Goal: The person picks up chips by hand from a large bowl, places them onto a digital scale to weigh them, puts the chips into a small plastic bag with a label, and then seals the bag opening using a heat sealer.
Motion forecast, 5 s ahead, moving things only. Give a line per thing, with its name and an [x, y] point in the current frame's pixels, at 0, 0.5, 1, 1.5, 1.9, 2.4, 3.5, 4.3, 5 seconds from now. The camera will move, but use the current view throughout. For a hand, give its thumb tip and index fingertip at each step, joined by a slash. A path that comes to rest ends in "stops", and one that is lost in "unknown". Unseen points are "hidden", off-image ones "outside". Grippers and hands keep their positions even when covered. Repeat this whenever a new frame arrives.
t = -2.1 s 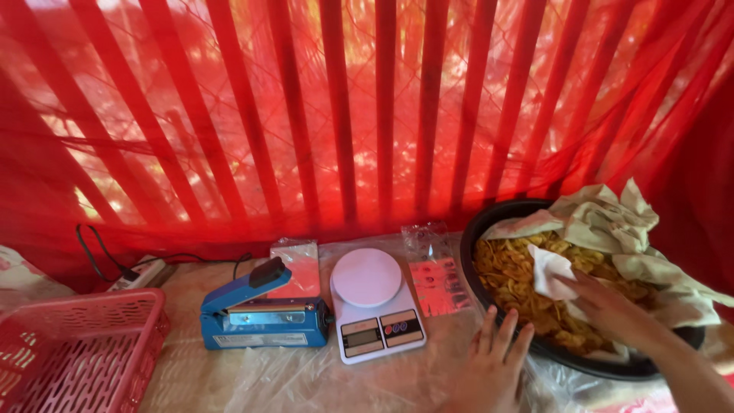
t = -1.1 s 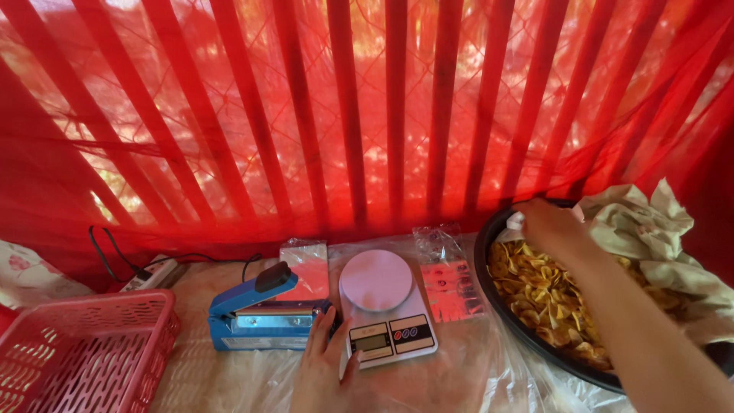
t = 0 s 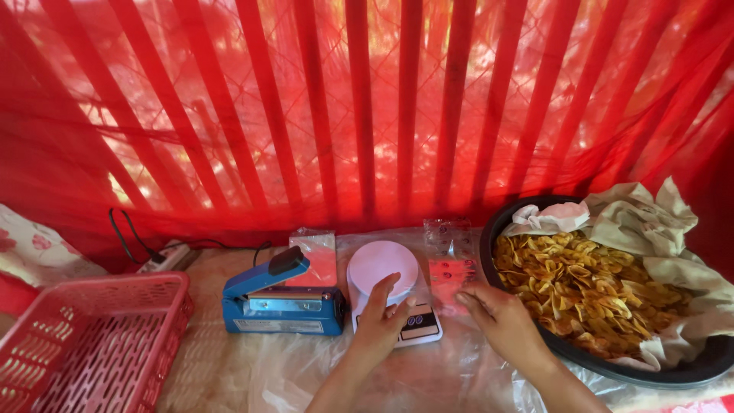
small clear plastic bag: [454, 285] [439, 289] [428, 304] [432, 291] [436, 279] [437, 281] [463, 284] [452, 277] [455, 280]
pinch of yellow chips: hidden hidden hidden hidden hidden [534, 280] [455, 272] hidden hidden
left hand: [410, 301]/[395, 277] [415, 299]/[416, 307] [425, 309]/[422, 315] [417, 293]/[425, 288] [423, 279]/[429, 264] [431, 281]/[430, 266] [459, 276]/[458, 257] [446, 274]/[444, 252] [449, 284]/[450, 262]
right hand: [463, 301]/[463, 296] [475, 283]/[479, 275] [432, 294]/[437, 287] [443, 283]/[433, 272] [526, 298]/[520, 265] [523, 284]/[525, 279] [462, 272]/[466, 263] [553, 304]/[557, 272] [543, 259]/[545, 247]

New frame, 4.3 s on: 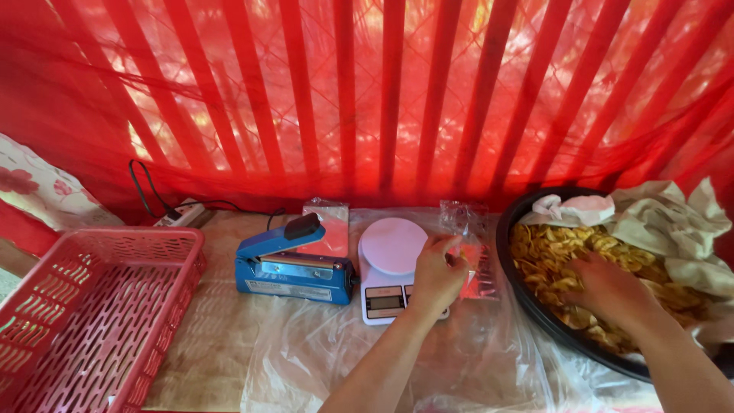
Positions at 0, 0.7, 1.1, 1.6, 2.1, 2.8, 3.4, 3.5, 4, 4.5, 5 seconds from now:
small clear plastic bag: [466, 262] [469, 265] [481, 275] [478, 272] [479, 275] [473, 268] [470, 266] [470, 267] [473, 269] [473, 275] [460, 269]
pinch of yellow chips: hidden [567, 248] [486, 252] [482, 243] [476, 257] hidden hidden hidden hidden hidden hidden
pinch of yellow chips: hidden hidden hidden hidden hidden hidden hidden hidden [554, 276] [477, 261] hidden
left hand: [460, 259]/[460, 236] [462, 269]/[465, 247] [478, 275]/[478, 251] [472, 270]/[467, 241] [473, 268]/[470, 244] [463, 268]/[467, 243] [460, 267]/[462, 241] [456, 265]/[463, 242] [462, 269]/[468, 246] [466, 269]/[468, 247] [456, 261]/[458, 238]
right hand: [564, 300]/[572, 269] [562, 254]/[565, 242] [480, 247]/[478, 236] [478, 250]/[477, 233] [477, 264]/[468, 247] [486, 260]/[476, 247] [559, 312]/[539, 281] [560, 307]/[551, 288] [561, 278]/[554, 272] [484, 257]/[479, 247] [527, 269]/[525, 253]

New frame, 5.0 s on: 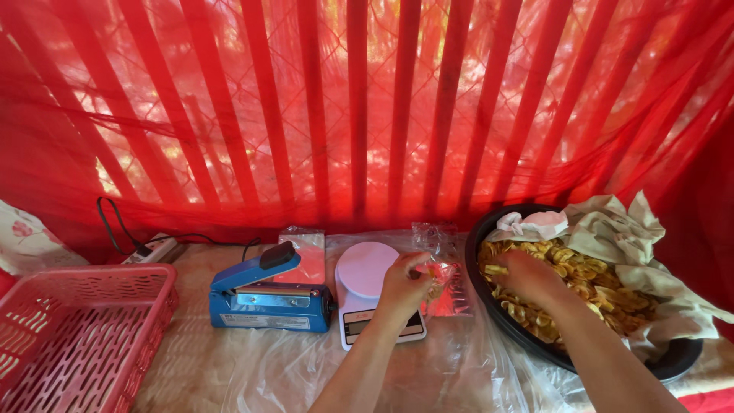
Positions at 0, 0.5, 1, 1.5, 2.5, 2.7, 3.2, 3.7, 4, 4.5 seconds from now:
small clear plastic bag: [434, 285] [436, 286] [445, 284] [444, 288] [433, 290] [430, 288] [429, 279] [448, 289] [429, 282] [398, 248]
pinch of yellow chips: hidden [507, 266] [444, 270] hidden hidden hidden hidden hidden hidden hidden
pinch of yellow chips: hidden hidden hidden hidden hidden hidden [519, 284] [445, 267] hidden hidden
left hand: [429, 277]/[429, 255] [431, 279]/[432, 257] [442, 275]/[436, 253] [427, 274]/[432, 265] [425, 264]/[428, 252] [424, 262]/[424, 246] [422, 261]/[423, 243] [437, 267]/[436, 249] [420, 261]/[419, 244] [375, 238]/[376, 235]
right hand: [495, 280]/[493, 265] [504, 275]/[504, 263] [444, 264]/[444, 254] [447, 279]/[446, 273] [517, 314]/[509, 293] [517, 310]/[509, 295] [524, 289]/[519, 283] [455, 258]/[451, 246] [459, 279]/[449, 276] [420, 242]/[410, 228]

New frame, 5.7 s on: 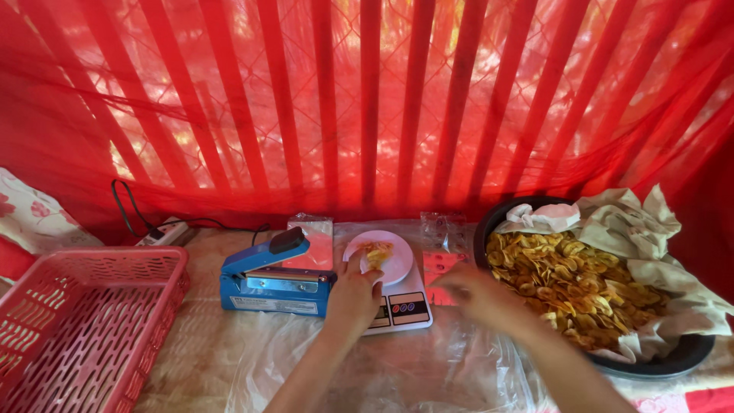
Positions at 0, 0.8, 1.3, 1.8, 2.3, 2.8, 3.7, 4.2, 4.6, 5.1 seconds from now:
small clear plastic bag: [376, 254] [402, 244] [398, 241] [396, 247] [410, 253] [401, 244] [395, 247] [396, 251] [400, 251] [388, 261]
pinch of yellow chips: hidden hidden hidden [546, 242] [417, 235] hidden hidden hidden hidden hidden
pinch of yellow chips: hidden hidden hidden hidden hidden hidden hidden [515, 245] [404, 248] hidden
left hand: [377, 288]/[379, 274] [392, 229]/[393, 230] [387, 226]/[388, 223] [387, 232]/[389, 223] [405, 240]/[405, 230] [395, 231]/[396, 216] [386, 239]/[390, 222] [387, 242]/[391, 226] [393, 243]/[402, 229] [378, 262]/[386, 246]
right hand: [449, 296]/[435, 286] [459, 317]/[437, 290] [548, 263]/[550, 261] [544, 247]/[549, 239] [423, 233]/[420, 221] [504, 249]/[506, 246] [538, 291]/[540, 276] [518, 249]/[527, 246] [405, 241]/[405, 229] [444, 265]/[440, 254]

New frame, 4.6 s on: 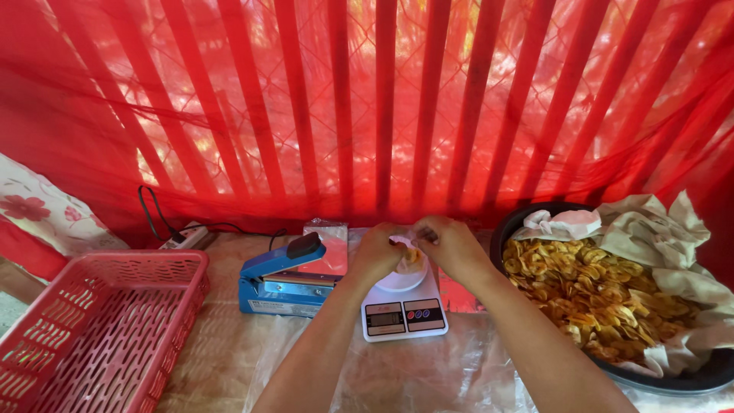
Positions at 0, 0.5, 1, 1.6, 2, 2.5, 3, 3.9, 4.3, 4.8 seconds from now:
small clear plastic bag: [408, 254] [397, 263] [392, 274] [392, 276] [394, 275] [386, 269] [407, 263] [398, 260] [400, 261] [408, 259]
pinch of yellow chips: hidden hidden hidden hidden hidden hidden hidden hidden [527, 249] [408, 240]
left hand: [402, 245]/[411, 231] [387, 264]/[395, 248] [379, 280]/[382, 271] [389, 318]/[394, 300] [382, 317]/[390, 294] [385, 304]/[390, 278] [393, 254]/[395, 237] [385, 253]/[387, 233] [389, 256]/[392, 237] [400, 259]/[402, 242]
right hand: [414, 243]/[414, 231] [454, 268]/[449, 256] [466, 301]/[468, 287] [425, 329]/[424, 317] [396, 330]/[398, 306] [403, 297]/[400, 274] [451, 240]/[446, 232] [527, 283]/[525, 265] [529, 256]/[531, 247] [418, 247]/[417, 233]

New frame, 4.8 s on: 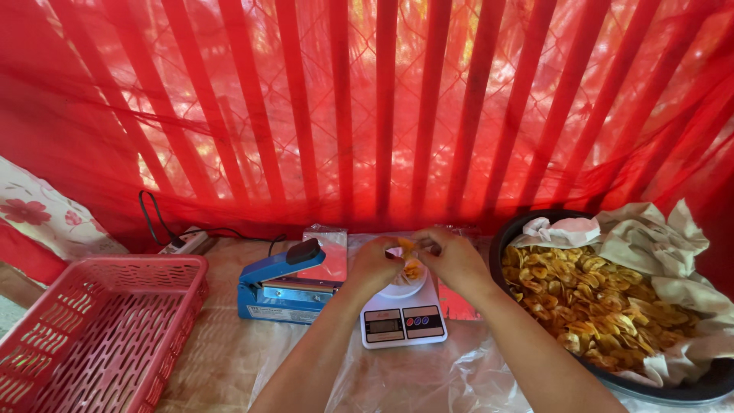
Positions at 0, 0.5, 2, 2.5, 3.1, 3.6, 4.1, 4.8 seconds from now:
small clear plastic bag: [407, 265] [404, 253] [392, 278] stops
single yellow chip: hidden hidden hidden [396, 292] [440, 290] [526, 276] hidden hidden
left hand: [399, 264]/[402, 248] [385, 249]/[398, 232] [381, 323]/[400, 311] [377, 321]/[392, 304] [361, 316]/[370, 306] [359, 311]/[371, 303] [368, 320]/[379, 311] [360, 312]/[372, 302]
right hand: [418, 252]/[417, 238] [426, 253]/[416, 240] [430, 315]/[414, 304] [398, 301]/[411, 296] [445, 309]/[448, 294] [532, 276]/[545, 275] [461, 294]/[462, 290] [544, 265]/[544, 265]

